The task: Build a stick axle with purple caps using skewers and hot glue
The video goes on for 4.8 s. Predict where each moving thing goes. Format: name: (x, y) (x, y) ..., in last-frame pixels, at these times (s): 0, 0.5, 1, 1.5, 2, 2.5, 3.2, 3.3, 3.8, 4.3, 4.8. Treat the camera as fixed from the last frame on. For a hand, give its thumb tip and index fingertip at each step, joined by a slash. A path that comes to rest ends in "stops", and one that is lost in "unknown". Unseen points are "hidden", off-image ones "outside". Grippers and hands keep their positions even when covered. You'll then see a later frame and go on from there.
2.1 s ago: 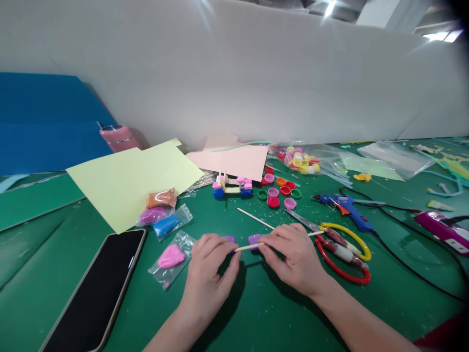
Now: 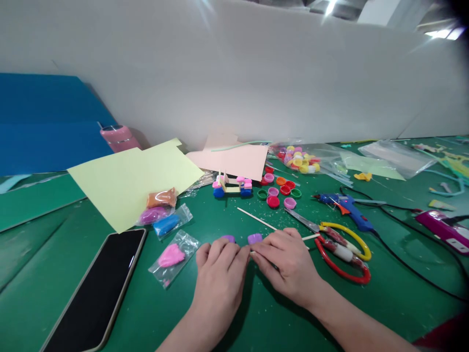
long thick wooden stick: (274, 246) (272, 238) (265, 255) (243, 263) (234, 252) (220, 259) (217, 254) (217, 253) (231, 258) (231, 259) (230, 263)
scissors with red and yellow handles: (331, 243) (331, 243) (331, 243) (331, 243) (329, 239) (330, 245) (302, 266) (299, 273) (288, 286) (284, 287) (283, 289)
left hand: (240, 258)/(249, 250) (247, 254)/(249, 235) (258, 235)/(271, 236) (246, 232)/(253, 246) (241, 229)/(246, 238) (223, 231)/(233, 238) (222, 237)/(232, 244) (223, 240)/(233, 244) (234, 262)/(249, 255) (233, 263)/(252, 257) (234, 265)/(248, 268)
right hand: (253, 254)/(248, 256) (268, 235)/(261, 250) (256, 228)/(255, 248) (261, 222)/(252, 222) (318, 228)/(311, 218) (345, 258)/(330, 235) (309, 304)/(298, 240) (308, 315)/(294, 245) (298, 321)/(279, 253) (286, 307)/(275, 258) (282, 308)/(278, 282)

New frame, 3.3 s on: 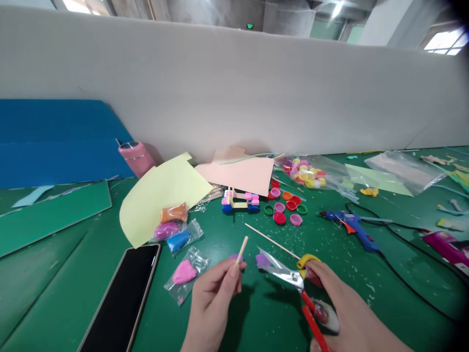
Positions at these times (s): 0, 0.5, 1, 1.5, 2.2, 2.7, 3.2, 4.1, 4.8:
long thick wooden stick: (232, 279) (244, 284) (244, 285) (243, 288) (241, 291) (245, 293) (244, 293) (245, 289) (247, 289)
scissors with red and yellow handles: (306, 291) (295, 305) (292, 308) (291, 309) (290, 311) (292, 310) (293, 310) (292, 305) (292, 305)
left hand: (238, 267)/(245, 269) (248, 288)/(261, 282) (246, 289)/(264, 284) (247, 290)/(260, 294) (246, 292)/(257, 307) (253, 291)/(260, 309) (253, 286)/(256, 303) (252, 281)/(253, 299) (255, 284)/(257, 295)
right hand: (315, 338)/(301, 265) (306, 345)/(288, 275) (295, 331)/(284, 281) (291, 333)/(287, 306) (288, 340)/(287, 310) (298, 336)/(294, 318) (296, 336)/(297, 319) (287, 328)/(291, 313) (289, 328)/(296, 315)

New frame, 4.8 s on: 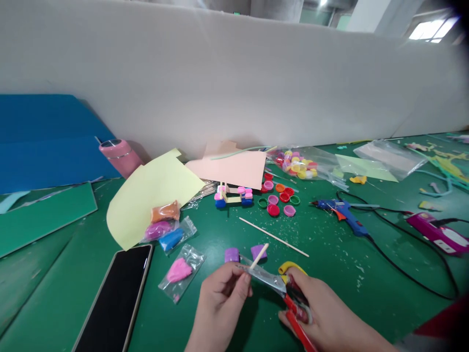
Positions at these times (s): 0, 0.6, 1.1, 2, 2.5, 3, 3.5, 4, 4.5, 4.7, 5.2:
long thick wooden stick: (241, 282) (242, 282) (241, 281) (227, 282) (228, 288) (226, 285) (226, 290) (238, 289) (244, 284) (240, 290) (226, 292)
scissors with red and yellow handles: (287, 292) (286, 291) (287, 290) (295, 290) (291, 292) (291, 292) (304, 278) (326, 252) (335, 254) (340, 258) (340, 258)
left hand: (249, 275)/(251, 286) (250, 274)/(249, 286) (252, 273)/(250, 285) (228, 256)/(232, 265) (243, 265)/(240, 267) (242, 266)/(242, 274) (240, 265)/(234, 287) (251, 266)/(254, 275) (255, 268)/(263, 275) (260, 277)/(269, 280) (244, 281)/(251, 275)
right hand: (284, 314)/(291, 301) (283, 316)/(290, 299) (281, 316)/(289, 299) (290, 318)/(295, 295) (288, 318)/(290, 291) (288, 318)/(289, 289) (294, 299)/(293, 273) (316, 257)/(322, 243) (327, 255)/(326, 238) (280, 270)/(264, 256) (256, 271)/(255, 275)

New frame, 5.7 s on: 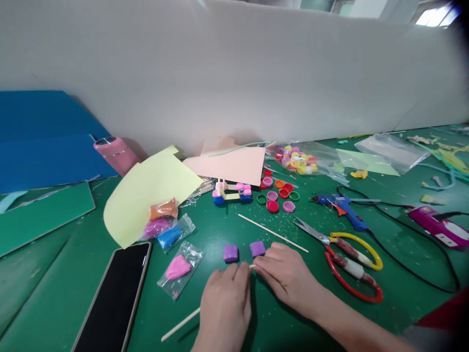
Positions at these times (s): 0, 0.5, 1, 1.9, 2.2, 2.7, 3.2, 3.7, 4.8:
long thick wooden stick: (221, 292) (219, 288) (237, 301) (245, 306) (244, 307) (229, 297) (216, 290) (222, 295) (226, 308)
scissors with red and yellow handles: (340, 254) (340, 254) (340, 254) (339, 253) (341, 254) (328, 268) (287, 293) (288, 296) (291, 305)
short wooden stick piece: hidden (265, 273) (258, 268) (243, 264) (241, 262) (231, 263) (236, 274) (235, 280) (237, 280)
left hand: (240, 276)/(247, 273) (247, 269)/(255, 279) (246, 258)/(251, 272) (242, 257)/(247, 266) (241, 255)/(243, 271) (228, 258)/(239, 262) (233, 279)/(241, 273) (238, 283)/(249, 280) (242, 285)/(255, 295)
right hand: (254, 266)/(255, 276) (263, 268)/(262, 285) (256, 257)/(251, 265) (355, 271)/(348, 247) (355, 270)/(346, 249) (330, 282)/(318, 252) (287, 325)/(278, 278) (293, 338)/(280, 286) (281, 323)/(287, 310)

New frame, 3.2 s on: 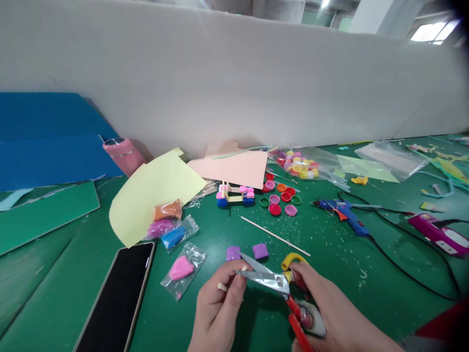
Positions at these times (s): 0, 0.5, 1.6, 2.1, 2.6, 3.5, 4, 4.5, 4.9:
long thick wooden stick: (223, 288) (228, 294) (233, 306) (232, 303) (236, 307) (260, 313) (260, 311) (232, 303) (226, 301)
scissors with red and yellow handles: (292, 292) (293, 295) (295, 305) (296, 298) (299, 299) (291, 261) (286, 253) (295, 284) (296, 294)
short wooden stick piece: (242, 273) (240, 279) (242, 279) (250, 278) (245, 275) (266, 278) (267, 274) (258, 268) (251, 262)
left hand: (240, 277)/(246, 273) (244, 282)/(254, 279) (247, 284)/(260, 294) (248, 280)/(259, 281) (257, 284)/(267, 295) (266, 272)/(265, 275) (267, 272)/(270, 290) (251, 273)/(256, 285) (240, 278)/(252, 255)
right hand: (290, 326)/(282, 279) (297, 338)/(284, 287) (285, 325)/(291, 312) (293, 333)/(296, 304) (290, 326)/(302, 308) (263, 268)/(269, 256) (260, 267)/(266, 252) (289, 313)/(299, 291) (297, 327)/(295, 293)

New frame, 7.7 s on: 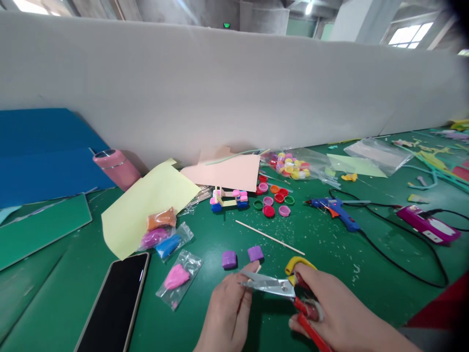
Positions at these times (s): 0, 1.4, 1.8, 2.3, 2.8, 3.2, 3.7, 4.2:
long thick wooden stick: (226, 301) (230, 298) (244, 311) (254, 316) (258, 317) (256, 314) (247, 305) (252, 309)
scissors with red and yellow handles: (297, 294) (313, 263) (322, 255) stops
short wooden stick piece: (257, 270) (248, 268) (257, 274) (270, 292) (278, 303) (276, 302) (247, 264) (254, 279)
left hand: (247, 285)/(260, 270) (242, 277)/(249, 265) (248, 268)/(258, 273) (263, 281)/(267, 297) (264, 292)/(279, 305) (263, 294)/(278, 307) (240, 261)/(248, 266) (256, 269)/(264, 286)
right hand: (293, 321)/(306, 303) (302, 268)/(306, 259) (315, 259)/(315, 245) (261, 270)/(250, 277) (256, 285)/(259, 284) (254, 284)/(259, 279) (253, 268)/(247, 262) (249, 259)/(254, 272)

